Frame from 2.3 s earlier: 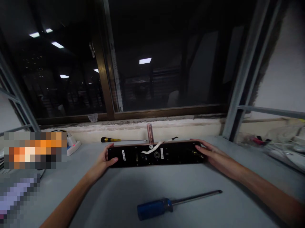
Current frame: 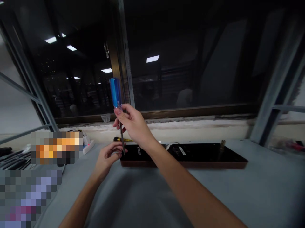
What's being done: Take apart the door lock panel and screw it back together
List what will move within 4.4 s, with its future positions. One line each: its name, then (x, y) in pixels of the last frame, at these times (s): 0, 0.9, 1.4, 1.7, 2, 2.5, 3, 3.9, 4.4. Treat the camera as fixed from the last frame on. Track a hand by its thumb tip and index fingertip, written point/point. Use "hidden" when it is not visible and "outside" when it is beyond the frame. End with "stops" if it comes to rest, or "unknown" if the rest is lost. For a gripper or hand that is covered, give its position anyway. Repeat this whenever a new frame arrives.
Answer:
blue-handled screwdriver: (118, 111) (120, 114) (117, 116) (116, 117) (116, 117) (116, 117) (114, 117) (116, 116) (118, 114)
left hand: (123, 152)/(125, 145) (124, 152)/(125, 149) (125, 153)/(125, 151) (125, 153)/(123, 152) (125, 153)/(124, 149) (124, 150)/(122, 151) (125, 150)/(124, 149) (127, 150)/(121, 150) (127, 149)/(121, 147)
right hand: (114, 108)/(116, 113) (117, 111)/(114, 115) (114, 115)/(110, 118) (115, 135)/(111, 132) (115, 136)/(117, 137) (114, 135)/(114, 132) (116, 133)/(112, 135) (113, 132)/(115, 131) (115, 129)/(115, 127)

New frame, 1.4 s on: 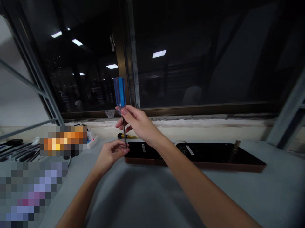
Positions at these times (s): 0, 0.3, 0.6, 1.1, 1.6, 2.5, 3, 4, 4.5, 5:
blue-handled screwdriver: (122, 111) (121, 112) (121, 112) (120, 112) (119, 112) (121, 111) (123, 109) (135, 98) (143, 91) (157, 92)
small dark screw: hidden hidden hidden hidden hidden hidden hidden (128, 152) (130, 166) (134, 177)
left hand: (130, 150)/(129, 148) (130, 149)/(128, 148) (130, 149)/(129, 146) (129, 146)/(127, 147) (129, 146)/(129, 145) (132, 146)/(125, 146) (132, 146)/(126, 143) (129, 153)/(129, 147) (131, 161)/(134, 158) (137, 152)/(139, 151)
right hand: (120, 110)/(115, 113) (120, 131)/(116, 128) (120, 131)/(122, 133) (119, 131)/(119, 128) (121, 129)/(117, 131) (118, 128)/(120, 127) (120, 124)/(120, 122) (129, 112)/(128, 109) (136, 107)/(135, 104) (153, 111)/(154, 109)

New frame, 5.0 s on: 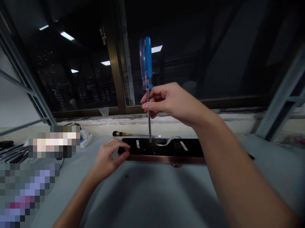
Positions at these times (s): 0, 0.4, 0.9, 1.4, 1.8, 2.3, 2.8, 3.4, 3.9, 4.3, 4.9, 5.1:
blue-handled screwdriver: (148, 87) (156, 95) (148, 106) (149, 105) (154, 101) (181, 101) (189, 97) (184, 100) (184, 101) (183, 103) stops
left hand: (129, 151)/(131, 149) (151, 165)/(156, 155) (146, 163)/(153, 155) (145, 162)/(154, 155) (144, 161)/(154, 155) (150, 165)/(158, 153) (170, 137)/(175, 137) (183, 142)/(181, 144) (184, 142)/(183, 144) (184, 143)/(182, 145) (180, 144)/(179, 144) (184, 145)/(177, 144)
right hand: (143, 107)/(143, 106) (150, 112)/(153, 110) (145, 119)/(146, 119) (143, 119)/(147, 118) (148, 116)/(151, 116) (171, 115)/(175, 114) (179, 111)/(179, 113) (177, 114)/(176, 116) (178, 115)/(176, 117) (178, 116)/(176, 118) (174, 118)/(174, 118) (175, 119)/(175, 120)

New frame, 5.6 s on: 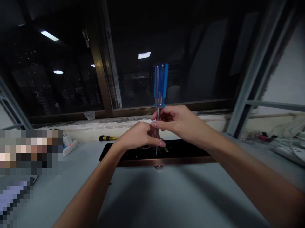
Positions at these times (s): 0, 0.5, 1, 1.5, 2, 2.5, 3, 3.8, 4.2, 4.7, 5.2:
blue-handled screwdriver: (159, 108) (161, 107) (167, 100) (202, 75) (190, 87) (169, 105) (168, 107) (166, 106) (172, 106) (164, 106) (178, 92)
small dark screw: hidden hidden (157, 154) (142, 166) (125, 179) stops
left hand: (166, 146)/(159, 145) (167, 144)/(158, 141) (159, 155)/(163, 152) (134, 167)/(138, 170) (149, 147)/(154, 149) (164, 149)/(164, 151) (166, 148)/(161, 151) (170, 143)/(168, 143) (171, 144)/(171, 143) (169, 146)/(165, 144) (156, 151)/(162, 150)
right hand: (151, 124)/(151, 122) (152, 124)/(155, 123) (155, 116)/(156, 114) (180, 94)/(182, 91) (176, 106)/(175, 105) (159, 121)/(162, 121) (160, 121)/(159, 120) (160, 119)/(156, 117) (157, 119)/(161, 125) (157, 122)/(160, 122) (164, 110)/(168, 111)

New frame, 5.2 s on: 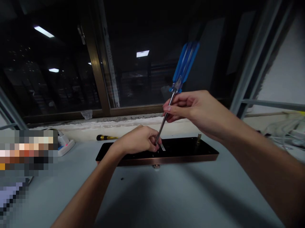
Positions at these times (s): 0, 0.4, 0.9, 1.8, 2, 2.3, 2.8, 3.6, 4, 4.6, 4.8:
blue-handled screwdriver: (175, 91) (187, 84) (182, 96) (175, 104) (177, 104) (176, 105) (170, 106) (174, 103) (179, 94) (172, 104) (172, 103)
small dark screw: (155, 146) (129, 169) (134, 183) stops
left hand: (153, 150)/(160, 149) (125, 162)/(138, 163) (163, 143)/(170, 143) (173, 146)/(176, 146) (174, 147)/(175, 147) (175, 147)/(174, 148) (178, 142)/(170, 142) (174, 150)/(178, 145) (175, 149)/(178, 147) (166, 148)/(173, 150) (166, 148)/(173, 151)
right hand: (161, 109)/(165, 110) (169, 101)/(173, 103) (173, 111)/(174, 114) (168, 119)/(172, 119) (169, 119)/(171, 119) (170, 119)/(168, 119) (165, 120)/(169, 122) (168, 118)/(167, 116) (173, 110)/(172, 108) (167, 118)/(167, 116) (167, 119)/(167, 116)

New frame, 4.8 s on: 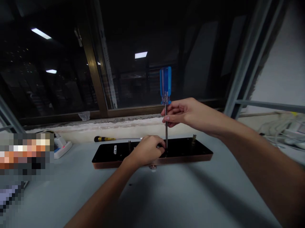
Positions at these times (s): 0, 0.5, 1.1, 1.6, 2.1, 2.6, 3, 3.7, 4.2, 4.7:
blue-handled screwdriver: (166, 105) (167, 102) (181, 89) (175, 94) (166, 102) (167, 104) (164, 104) stops
small dark screw: hidden (167, 152) (151, 169) (134, 188) stops
left hand: (161, 149)/(168, 151) (166, 152)/(169, 153) (152, 159)/(153, 162) (134, 170)/(139, 168) (155, 147)/(161, 148) (160, 148)/(163, 144) stops
right hand: (161, 120)/(161, 118) (163, 117)/(162, 116) (172, 105)/(173, 104) (168, 109)/(168, 109) (161, 115)/(162, 113) (162, 116)/(162, 115) (160, 115)/(160, 114) (158, 122)/(158, 119) stops

